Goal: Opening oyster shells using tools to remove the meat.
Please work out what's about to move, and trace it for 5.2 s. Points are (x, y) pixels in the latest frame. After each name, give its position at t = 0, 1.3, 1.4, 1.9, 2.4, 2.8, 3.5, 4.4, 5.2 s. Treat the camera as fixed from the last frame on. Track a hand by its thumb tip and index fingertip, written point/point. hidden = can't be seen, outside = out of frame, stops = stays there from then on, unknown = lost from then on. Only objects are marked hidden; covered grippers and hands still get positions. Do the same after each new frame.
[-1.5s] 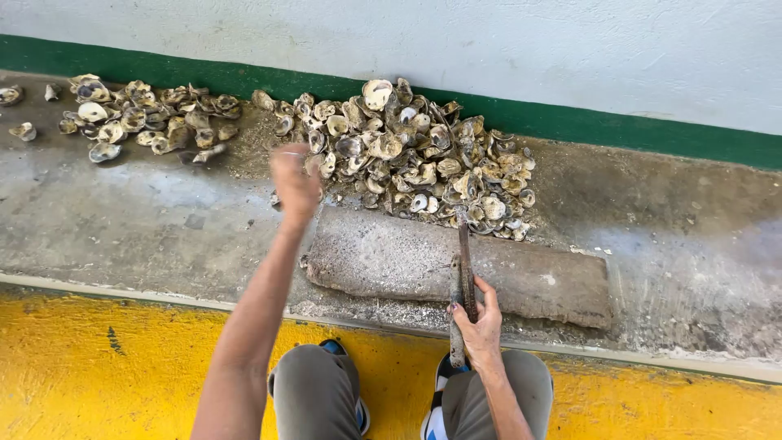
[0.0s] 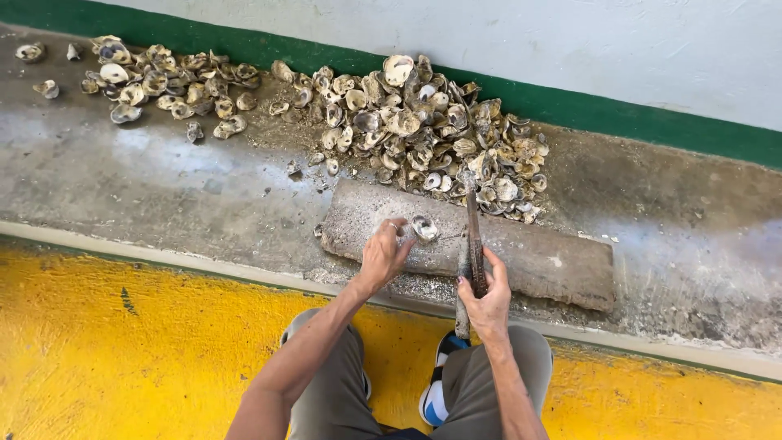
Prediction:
rusty metal striking rod: (474, 238) (450, 239) (446, 239) (442, 232) (469, 207) (446, 244) (481, 222) (443, 239) (479, 240)
gray-handled spike tool: (463, 288) (449, 285) (447, 282) (443, 276) (427, 258) (419, 263) (420, 258) (439, 278) (472, 285)
gray and cream oyster shell: (425, 227) (429, 229) (429, 229) (430, 229) (430, 229) (430, 229) (430, 229) (427, 232) (340, 229)
left hand: (410, 241)/(404, 225) (417, 228)/(418, 222) (417, 228)/(419, 222) (433, 271)/(424, 252) (424, 274)/(421, 254) (413, 268)/(413, 251) (414, 269)/(417, 253) (425, 233)/(417, 220) (324, 218)/(329, 220)
right hand: (463, 279)/(483, 249) (445, 281)/(464, 248) (441, 278)/(460, 245) (436, 271)/(454, 240) (478, 256)/(489, 223) (457, 281)/(460, 250) (481, 275)/(490, 245) (437, 279)/(453, 253) (471, 278)/(478, 261)

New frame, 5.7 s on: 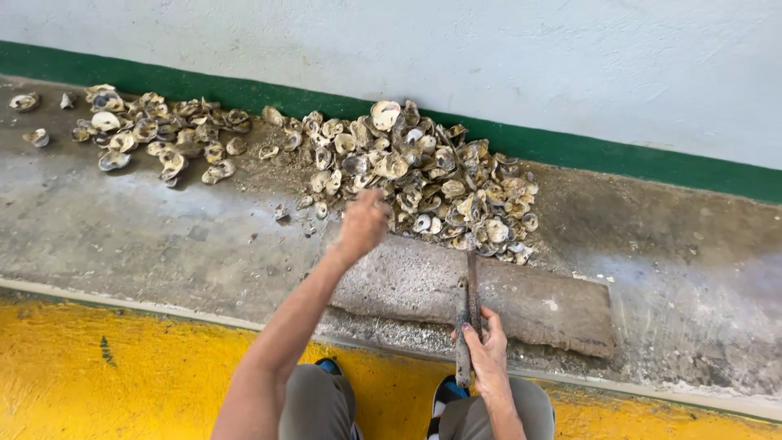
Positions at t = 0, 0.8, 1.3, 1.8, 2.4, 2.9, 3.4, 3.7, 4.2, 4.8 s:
rusty metal striking rod: (473, 287) (471, 278) (449, 286) (443, 289) (422, 288) (429, 283) (451, 285) (469, 273) (469, 278) (451, 292)
gray-handled spike tool: (462, 331) (460, 330) (445, 334) (442, 338) (427, 332) (414, 317) (411, 311) stops
small white and gray oyster shell: (382, 207) (427, 273) (422, 281) (420, 284) (411, 287) (431, 285) stops
left hand: (379, 217)/(385, 217) (403, 291)/(410, 285) (418, 290)/(414, 269) (410, 294)/(415, 276) (409, 296)/(409, 278) (411, 335)/(409, 317) (404, 331)/(402, 305) stops
right hand: (464, 325)/(473, 309) (460, 324)/(472, 304) (443, 327)/(457, 301) (441, 334)/(455, 305) (425, 331)/(438, 303) (442, 325)/(447, 296) (466, 331)/(465, 302) (481, 322)/(490, 292) (478, 328)/(483, 303) (465, 329)/(468, 300)

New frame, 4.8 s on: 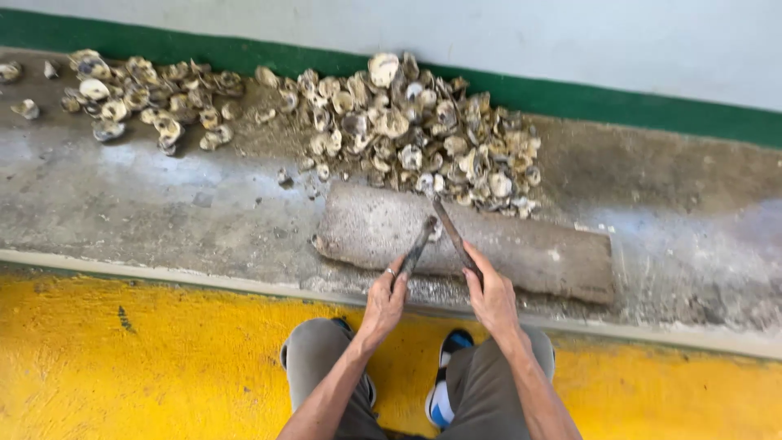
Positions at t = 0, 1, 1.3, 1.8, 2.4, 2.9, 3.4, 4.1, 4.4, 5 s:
rusty metal striking rod: (453, 236) (434, 233) (450, 224) (462, 230) (457, 230) (459, 231) (459, 229) (459, 221) (454, 209) (430, 209)
gray-handled spike tool: (413, 257) (439, 286) (443, 283) (450, 287) (445, 286) (448, 289) (447, 285) (452, 282) (451, 270) (442, 261)
small white and gray oyster shell: (434, 231) (420, 230) (412, 224) (349, 212) hidden hidden hidden hidden hidden hidden
small pearly oyster shell: (411, 158) (411, 158) (411, 158) (411, 158) (411, 158) (412, 152) (409, 183) (419, 225) (421, 229) (422, 232)
left hand: (403, 275)/(403, 255) (413, 233)/(420, 236) (408, 228)/(417, 230) (346, 212)/(353, 220) (355, 155)/(355, 149) (398, 176)/(418, 152) (410, 190)/(411, 181) (413, 230)/(413, 218) (412, 232)/(414, 220) (416, 232)/(415, 224)
right hand: (467, 271)/(469, 243) (433, 277)/(447, 244) (441, 272)/(456, 242) (449, 266)/(460, 247) (444, 268)/(455, 249) (447, 266)/(459, 247) (447, 266)/(457, 248) (448, 266)/(469, 238) (447, 255)/(467, 225) (434, 247)/(444, 215)

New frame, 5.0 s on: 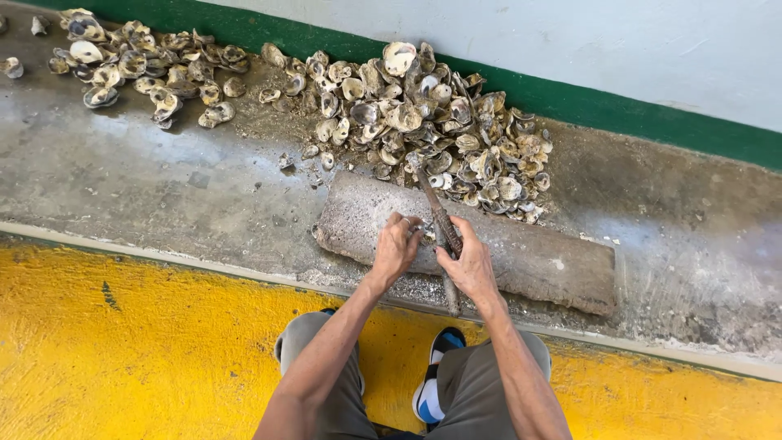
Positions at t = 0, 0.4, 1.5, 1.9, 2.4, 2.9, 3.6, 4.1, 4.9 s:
rusty metal striking rod: (437, 210) (423, 208) (472, 201) (456, 224) (440, 214) (444, 211) (468, 202) (475, 199) (456, 211)
gray-handled spike tool: (446, 264) (427, 252) (421, 244) (422, 245) (439, 264) (445, 266) (457, 259) (457, 253) (448, 265)
small pearly oyster shell: (426, 232) (424, 230) (424, 230) (424, 230) (424, 230) (428, 227) (430, 219) (436, 217) (175, 87)
left hand: (420, 232)/(419, 223) (432, 267)/(415, 237) (420, 258)/(410, 230) (421, 260)/(411, 231) (436, 278)/(422, 244) (426, 243)/(423, 216) (432, 230)/(429, 214) (428, 227)/(429, 206) (214, 106)/(164, 82)
right hand: (439, 250)/(451, 217) (438, 242)/(441, 217) (489, 247)/(490, 212) (463, 255)/(468, 232) (435, 254)/(448, 231) (439, 258)/(451, 232) (456, 250)/(467, 227) (456, 247)/(470, 225) (443, 251)/(455, 232)

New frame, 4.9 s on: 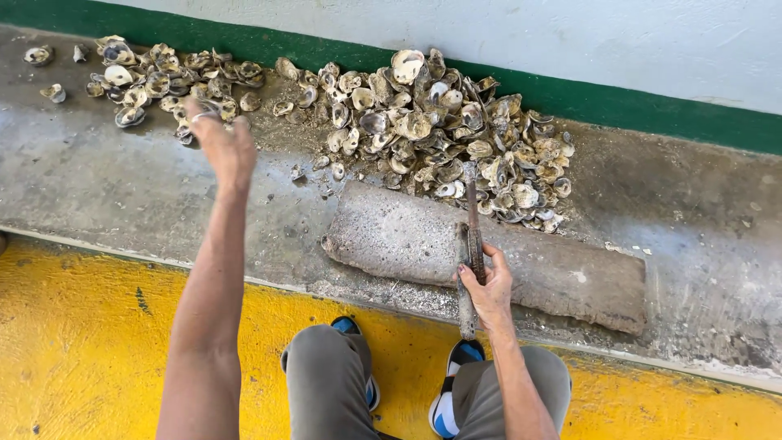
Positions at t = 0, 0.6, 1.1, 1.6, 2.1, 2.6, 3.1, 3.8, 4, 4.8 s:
rusty metal striking rod: (474, 226) (474, 225) (497, 215) (457, 229) (447, 225) (430, 233) (436, 234) (453, 246) (470, 226) (442, 253)
gray-handled spike tool: (466, 282) (464, 282) (488, 284) (455, 290) (446, 286) (435, 290) (422, 277) (413, 276) (412, 271) (417, 278)
cream oyster shell: hidden (429, 179) (437, 236) (432, 249) (428, 248) (418, 250) (424, 249) (434, 247) stops
left hand: (234, 126)/(187, 106) (422, 184)/(426, 178) (417, 246)/(419, 242) (411, 254)/(419, 251) (413, 252)/(417, 245) (409, 257)/(414, 245) (422, 299)/(420, 277) (401, 293)/(406, 272) (402, 292)/(407, 272) (413, 295)/(410, 274)
right hand: (460, 268)/(473, 248) (460, 268)/(474, 248) (486, 272)/(496, 246) (451, 276)/(459, 251) (442, 273)/(450, 250) (431, 281)/(442, 254) (447, 273)/(450, 252) (473, 291)/(471, 263) (485, 282)/(494, 251) (447, 292)/(455, 264)

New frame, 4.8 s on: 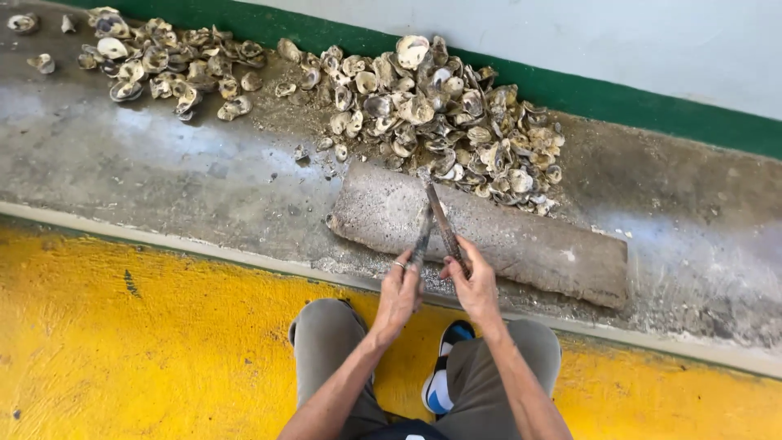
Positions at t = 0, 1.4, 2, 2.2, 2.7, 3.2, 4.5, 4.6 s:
rusty metal striking rod: (444, 226) (480, 219) (474, 219) (473, 218) (473, 217) (471, 215) (464, 210) (457, 217)
gray-handled spike tool: (419, 249) (473, 260) (466, 262) (465, 266) (465, 260) (462, 259) stops
cream oyster shell: (434, 216) (359, 178) (242, 80) stops
rough whitish oyster shell: hidden hidden hidden hidden (393, 154) (396, 160) (438, 226) (436, 227)
left hand: (415, 264)/(412, 247) (360, 180)/(355, 183) (388, 148)/(387, 137) (392, 150)/(397, 134) (396, 161)/(394, 150) (389, 167)/(386, 152) (431, 241)/(432, 235) (430, 241)/(431, 236)
right hand: (448, 262)/(456, 237) (469, 254)/(480, 233) (463, 254)/(474, 232) (462, 254)/(474, 234) (462, 252)/(474, 230) (461, 253)/(474, 232) (455, 253)/(474, 225) (452, 258)/(469, 228)

